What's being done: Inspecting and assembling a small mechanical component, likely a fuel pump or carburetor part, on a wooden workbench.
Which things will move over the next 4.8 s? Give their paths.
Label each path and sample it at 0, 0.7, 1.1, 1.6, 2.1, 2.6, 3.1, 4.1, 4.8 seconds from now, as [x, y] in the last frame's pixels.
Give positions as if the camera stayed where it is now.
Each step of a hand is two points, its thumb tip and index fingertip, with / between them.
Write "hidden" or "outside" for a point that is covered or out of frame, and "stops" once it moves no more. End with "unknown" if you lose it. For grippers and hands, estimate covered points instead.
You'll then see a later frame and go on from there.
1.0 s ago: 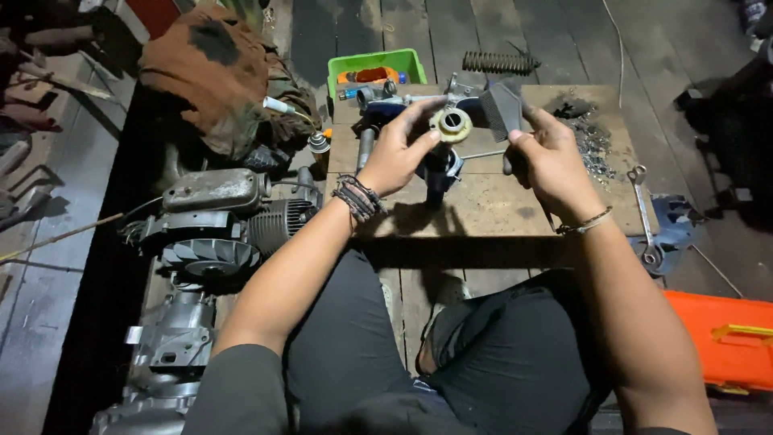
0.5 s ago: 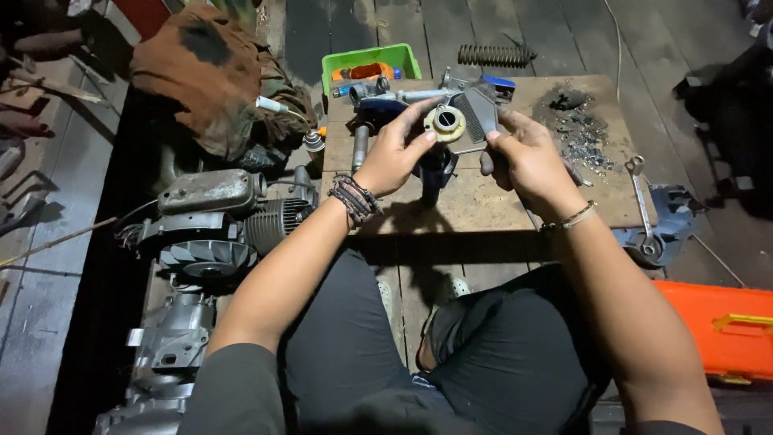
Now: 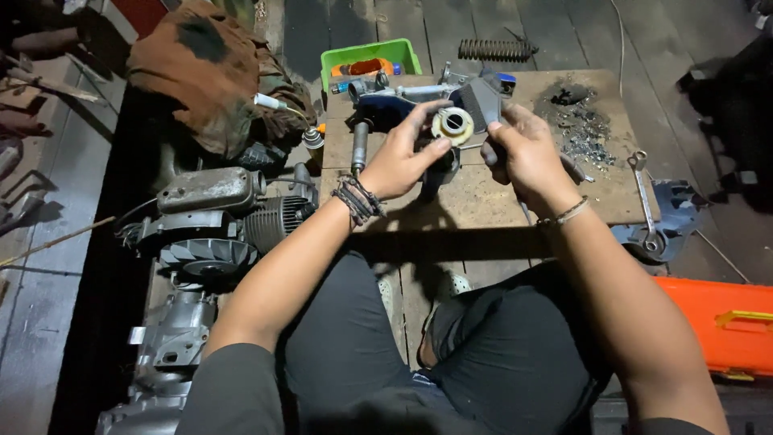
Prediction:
dark blue shaft assembly with yellowish bearing ring: [448, 133] [440, 124] [437, 122] [447, 126] [440, 120] [444, 128] [429, 117] [425, 122] [439, 122]
gray wide-bladed scraper: [488, 120] [478, 119] [475, 120] [484, 117] [479, 120] [481, 119] [473, 126] [487, 117] [479, 124]
left hand: [450, 143]/[450, 103] [450, 134]/[438, 93] [452, 134]/[435, 87] [455, 141]/[445, 95] [453, 135]/[434, 91] [457, 145]/[443, 95] [445, 126]/[422, 91] [420, 121]/[430, 88] [442, 125]/[441, 92]
right hand: [491, 123]/[490, 104] [483, 123]/[483, 105] [479, 123]/[483, 106] [489, 121]/[489, 105] [483, 127]/[484, 111] [486, 123]/[486, 108] [474, 135]/[475, 113] [489, 123]/[484, 103] [479, 132]/[475, 115]

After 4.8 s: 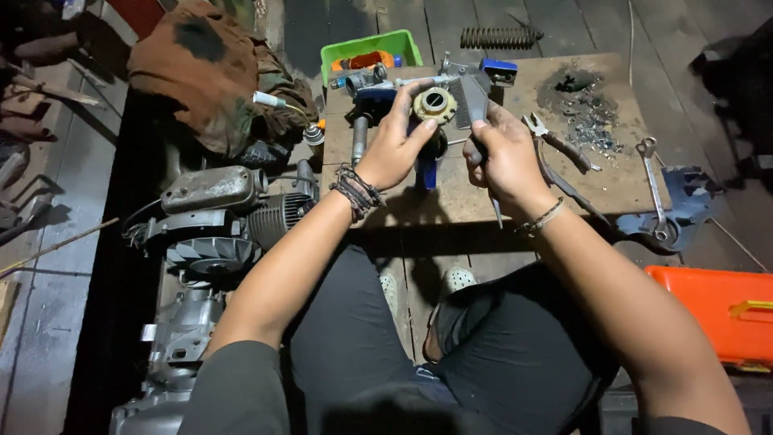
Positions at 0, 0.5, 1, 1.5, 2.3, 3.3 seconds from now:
left hand: [435, 118]/[433, 83] [444, 117]/[430, 85] [448, 122]/[441, 82] [452, 122]/[431, 82] [460, 120]/[434, 86] [453, 117]/[437, 75]
right hand: [475, 123]/[470, 106] [468, 126]/[461, 104] [485, 114]/[480, 103] [480, 118]/[482, 96] [485, 117]/[484, 104] [483, 118]/[483, 104]

